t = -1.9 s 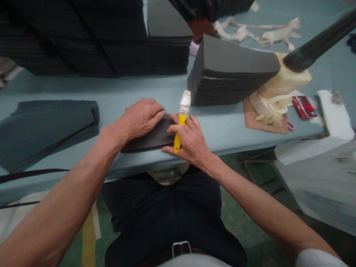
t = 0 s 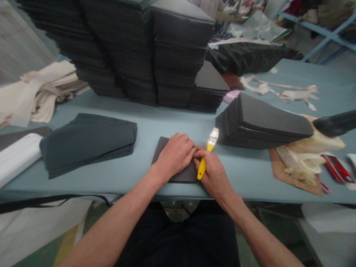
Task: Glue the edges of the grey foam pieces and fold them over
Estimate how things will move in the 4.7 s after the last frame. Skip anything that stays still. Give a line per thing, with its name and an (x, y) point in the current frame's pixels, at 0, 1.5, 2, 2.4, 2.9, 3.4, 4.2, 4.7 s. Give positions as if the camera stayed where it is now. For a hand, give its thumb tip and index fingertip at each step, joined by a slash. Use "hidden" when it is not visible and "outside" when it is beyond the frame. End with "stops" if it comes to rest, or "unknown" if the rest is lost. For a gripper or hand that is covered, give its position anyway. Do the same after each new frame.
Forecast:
yellow-handled glue brush: (208, 152) (214, 152) (227, 171) (227, 177) (227, 177) stops
grey foam piece: (182, 168) (185, 166) (197, 168) (204, 167) (205, 166) (194, 166) (182, 164) (182, 164)
left hand: (195, 149)/(191, 151) (157, 163)/(154, 152) (160, 164)/(156, 151) (162, 162)/(156, 149) (165, 164)/(154, 150) (161, 164)/(149, 150) (166, 167)/(154, 150) (167, 167)/(154, 150)
right hand: (196, 160)/(193, 159) (197, 161)/(197, 158) (203, 175)/(209, 168) (204, 177)/(210, 172) (205, 177)/(210, 172) (204, 179)/(210, 175) stops

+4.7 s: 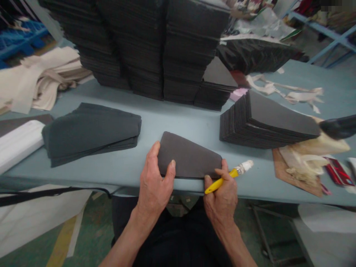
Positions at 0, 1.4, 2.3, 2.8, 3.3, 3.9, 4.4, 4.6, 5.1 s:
yellow-handled glue brush: (230, 176) (241, 184) (169, 149) (170, 150) (172, 153) (210, 145) (256, 162) (251, 164) (250, 167)
grey foam piece: (189, 157) (191, 165) stops
dark green-grey fabric piece: (91, 131) (98, 128) (116, 157) (125, 161) (128, 162) (150, 146) (193, 156) (192, 158) (192, 159)
left hand: (170, 161)/(158, 143) (122, 135)/(118, 129) (136, 170)/(139, 162) (122, 171)/(119, 159) (107, 157)/(106, 156) (114, 147)/(109, 150) (164, 146)/(160, 149) (164, 148)/(162, 150) (164, 150)/(160, 152)
right hand: (206, 175)/(213, 172) (205, 188)/(215, 185) (143, 143)/(162, 148) (159, 156)/(159, 150) (160, 161)/(158, 159) (191, 149)/(195, 146) (232, 163)/(242, 163) (229, 165)/(239, 165) (228, 166)/(238, 166)

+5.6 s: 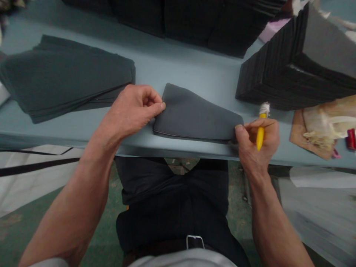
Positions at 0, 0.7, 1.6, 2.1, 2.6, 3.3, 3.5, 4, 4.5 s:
yellow-handled glue brush: (261, 127) (261, 126) (265, 125) (264, 125) (268, 126) (279, 147) (311, 154) hidden hidden
right hand: (237, 126)/(249, 128) (237, 126)/(250, 128) (238, 127)/(246, 129) (241, 128)/(246, 128) (243, 131)/(247, 133) (255, 145)/(257, 145) (285, 147)/(283, 146) unknown

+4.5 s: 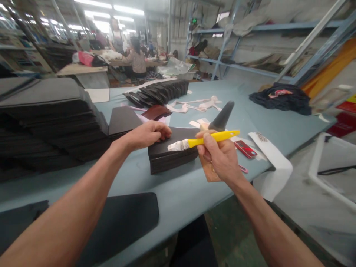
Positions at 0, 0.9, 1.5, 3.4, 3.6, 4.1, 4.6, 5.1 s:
yellow-handled glue brush: (203, 141) (169, 136) (185, 132) (166, 133) (173, 131) (195, 125) (181, 131) (203, 127)
right hand: (204, 131)/(196, 140) (157, 137)/(165, 143) (169, 136)/(179, 137) (147, 136)/(165, 141) (153, 134)/(171, 139) (179, 128)/(194, 134) (167, 131)/(175, 136) (189, 127)/(195, 131)

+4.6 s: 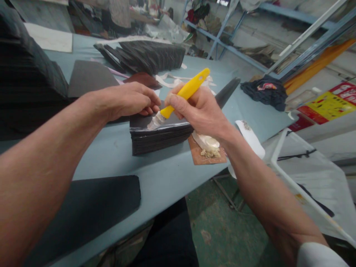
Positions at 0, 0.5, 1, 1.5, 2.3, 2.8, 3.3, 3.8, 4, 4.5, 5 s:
yellow-handled glue brush: (178, 100) (210, 97) (234, 95) (239, 105) (237, 99) (229, 85) (193, 73) (188, 77) (181, 76) (160, 71) (141, 66)
left hand: (147, 106)/(161, 109) (148, 106)/(162, 107) (152, 109)/(160, 109) (151, 109)/(158, 109) (157, 112)/(163, 114) (163, 114)/(164, 116) (162, 116)/(166, 116) (160, 118)/(166, 115) (159, 120)/(166, 117) (160, 120)/(164, 123) (161, 122)/(165, 122)
right hand: (160, 94)/(168, 108) (195, 93)/(195, 105) (228, 85)/(219, 101) (232, 97)/(223, 108) (231, 92)/(221, 106) (221, 73)/(214, 90) (186, 63)/(182, 80) (179, 70)/(180, 86) (171, 71)/(175, 87) (146, 65)/(156, 83) (121, 57)/(136, 81)

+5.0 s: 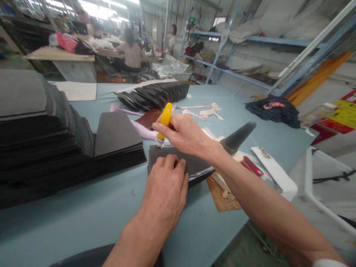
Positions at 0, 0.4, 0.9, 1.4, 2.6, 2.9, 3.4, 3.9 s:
yellow-handled glue brush: (164, 125) (151, 125) (197, 124) (166, 125) (216, 126) (244, 135) (300, 173) (315, 202)
left hand: (183, 173)/(184, 167) (182, 173)/(183, 170) (183, 172)/(185, 168) (183, 173)/(184, 167) (184, 168)/(184, 161) (188, 172)/(182, 161) (189, 184)/(180, 160) (187, 177)/(179, 158)
right hand: (147, 124)/(158, 136) (133, 122)/(148, 135) (180, 120)/(192, 133) (150, 125)/(165, 136) (204, 120)/(213, 135) (236, 127)/(226, 138) (313, 168)/(265, 165) (330, 199)/(286, 193)

